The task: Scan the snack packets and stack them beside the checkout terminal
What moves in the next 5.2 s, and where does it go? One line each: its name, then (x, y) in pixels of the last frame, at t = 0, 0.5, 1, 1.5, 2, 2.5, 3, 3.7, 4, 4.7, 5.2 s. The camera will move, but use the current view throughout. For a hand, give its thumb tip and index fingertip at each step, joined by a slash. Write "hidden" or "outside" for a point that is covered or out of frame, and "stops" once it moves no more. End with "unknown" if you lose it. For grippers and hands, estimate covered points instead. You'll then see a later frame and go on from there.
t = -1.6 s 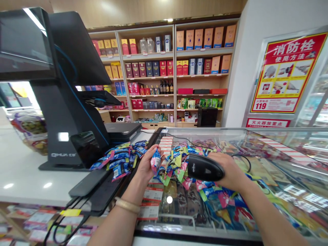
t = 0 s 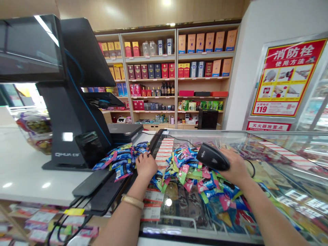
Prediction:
black handheld barcode scanner: (212, 157) (212, 157) (208, 168) (205, 171) (209, 164) (209, 161) (206, 163) (204, 162) (204, 165) (209, 161) (212, 156)
blue and pink snack packet: hidden (160, 147) (160, 160) (160, 160) (167, 164) (173, 164) hidden hidden hidden hidden hidden
blue snack packet with green ends: hidden hidden hidden hidden hidden hidden hidden (163, 138) (171, 149) (175, 150) (193, 179)
left hand: (152, 162)/(152, 156) (155, 146)/(155, 143) (162, 149)/(161, 148) (163, 153)/(161, 149) (166, 157)/(166, 155) (173, 157)/(172, 153) (147, 149)/(146, 141) (164, 144)/(160, 136) (172, 154)/(170, 145) (176, 155)/(173, 146) (191, 190)/(193, 174)
right hand: (215, 163)/(213, 158) (215, 163)/(212, 157) (210, 173)/(209, 172) (209, 174)/(208, 174) (211, 169)/(210, 167) (214, 167)/(210, 164) (210, 169)/(209, 166) (210, 169)/(207, 164) (210, 170)/(206, 166) (210, 166)/(209, 162) (215, 163)/(214, 159)

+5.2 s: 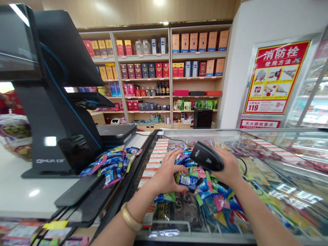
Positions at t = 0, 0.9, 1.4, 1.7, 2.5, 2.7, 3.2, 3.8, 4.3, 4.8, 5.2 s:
black handheld barcode scanner: (207, 156) (204, 157) (205, 157) (205, 158) (200, 167) (201, 167) (199, 165) (203, 160) (206, 156) stops
blue snack packet with green ends: (188, 181) (190, 204) stops
blue snack packet with pink ends: hidden hidden hidden (143, 156) (165, 162) (165, 158) (168, 155) (170, 158) (175, 161) hidden hidden
left hand: (185, 192)/(187, 176) (123, 178)/(124, 167) (119, 163)/(119, 162) (143, 150)/(143, 148) (159, 151)/(161, 152) (158, 150)/(162, 149) (163, 153)/(161, 148) (167, 156)/(167, 149) (174, 165)/(174, 152) (119, 160)/(115, 149) (120, 160)/(111, 156)
right hand: (209, 163)/(208, 159) (209, 164)/(206, 159) (208, 164)/(205, 158) (207, 164)/(204, 157) (202, 172)/(201, 168) (202, 172)/(202, 168) (204, 170)/(201, 166) (205, 167)/(202, 160) (208, 162)/(206, 155) (208, 162)/(206, 157) (208, 163)/(206, 159)

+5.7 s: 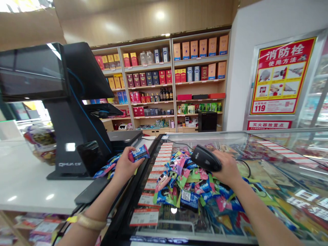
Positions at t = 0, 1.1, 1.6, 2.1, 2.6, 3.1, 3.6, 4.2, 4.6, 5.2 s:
black handheld barcode scanner: (206, 159) (199, 167) (206, 159) (207, 160) (206, 160) (205, 160) (205, 161) (201, 166) (199, 169) (204, 163)
blue snack packet with pink ends: (139, 153) (170, 157) (186, 177) hidden hidden hidden hidden hidden hidden hidden
blue snack packet with pink ends: hidden hidden hidden hidden hidden (105, 165) (152, 152) (162, 158) (166, 160) (179, 176)
left hand: (143, 159)/(135, 153) (174, 160)/(170, 155) (189, 182)/(194, 172) (173, 163)/(176, 157) (122, 163)/(120, 154) (101, 170)/(104, 164) (149, 154)/(148, 152) (166, 160)/(158, 148) (169, 163)/(165, 151) (182, 180)/(181, 162)
right hand: (210, 165)/(208, 160) (204, 172)/(202, 170) (208, 165)/(207, 161) (211, 166)/(207, 160) (210, 165)/(207, 161) (209, 166)/(206, 160) (207, 166)/(205, 160) (204, 169)/(203, 166) (205, 173)/(201, 170) (206, 168)/(204, 162)

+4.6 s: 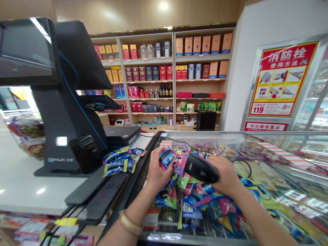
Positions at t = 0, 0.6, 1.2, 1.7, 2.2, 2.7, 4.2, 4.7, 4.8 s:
black handheld barcode scanner: (201, 169) (206, 162) (205, 163) (206, 163) (206, 163) (206, 164) (208, 160) stops
blue snack packet with pink ends: (168, 159) (181, 177) (182, 194) (182, 194) (182, 194) (182, 194) (182, 194) hidden hidden
blue snack packet with green ends: hidden hidden hidden hidden (141, 156) (159, 171) (191, 181) (195, 193) (195, 193)
left hand: (169, 162)/(166, 149) (184, 180)/(183, 161) (134, 154)/(121, 147) (128, 165)/(128, 159) (148, 152)/(143, 149) (160, 176)/(158, 164) (192, 189)/(194, 172) (144, 165)/(141, 157) (145, 167)/(139, 161)
right hand: (207, 173)/(204, 170) (209, 169)/(207, 162) (209, 169)/(207, 164) (209, 169)/(206, 164) (209, 168)/(207, 164) (209, 168)/(206, 163) (209, 167)/(209, 161) (209, 168)/(209, 164) (210, 168)/(210, 165)

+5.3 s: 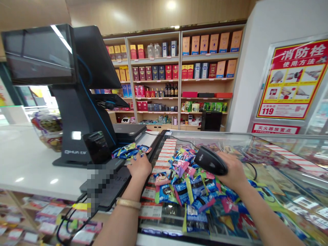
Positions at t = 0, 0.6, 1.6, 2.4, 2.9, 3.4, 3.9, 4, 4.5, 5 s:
black handheld barcode scanner: (210, 161) (211, 161) (205, 171) (211, 165) (210, 164) (210, 163) (208, 164) stops
blue snack packet with green ends: hidden (154, 150) (162, 158) (176, 165) (184, 170) (183, 173) stops
blue snack packet with green ends: hidden hidden hidden hidden hidden hidden (131, 144) (132, 139) (165, 146) (171, 152)
left hand: (147, 162)/(146, 158) (155, 151)/(147, 142) (164, 152)/(167, 151) (176, 154)/(176, 154) (185, 164)/(187, 157) (146, 143)/(144, 135) (132, 146)/(131, 142) (135, 141)/(134, 138) (162, 144)/(168, 143) (167, 148)/(174, 148)
right hand: (213, 166)/(212, 163) (212, 166)/(212, 164) (209, 174)/(204, 169) (211, 169)/(210, 165) (210, 169)/(210, 162) (212, 168)/(211, 162) (210, 168)/(209, 163) (209, 169)/(209, 163) (210, 168)/(209, 164) (210, 170)/(208, 166)

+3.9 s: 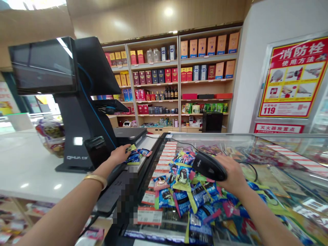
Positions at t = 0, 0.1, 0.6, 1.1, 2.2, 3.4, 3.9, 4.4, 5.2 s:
black handheld barcode scanner: (209, 167) (208, 167) (208, 167) (206, 168) (210, 163) (208, 165) (205, 171) (203, 173) (207, 169)
blue snack packet with green ends: (131, 148) (132, 143) (165, 149) (171, 155) hidden hidden hidden hidden hidden
blue, pink and green snack packet: hidden hidden hidden hidden hidden (161, 147) (162, 157) (164, 159) (167, 167)
left hand: (133, 150)/(132, 145) (135, 145)/(134, 142) (161, 147)/(168, 146) (166, 151)/(173, 151) (157, 151)/(157, 145) (157, 145)/(160, 143) (160, 150)/(169, 151) (164, 151)/(170, 153) (169, 161)/(168, 160)
right hand: (210, 171)/(209, 166) (209, 171)/(210, 166) (210, 171)/(209, 167) (210, 172)/(208, 168) (213, 168)/(210, 162) (208, 171)/(209, 165) (208, 174)/(206, 169) (208, 177)/(204, 174) (212, 174)/(206, 167)

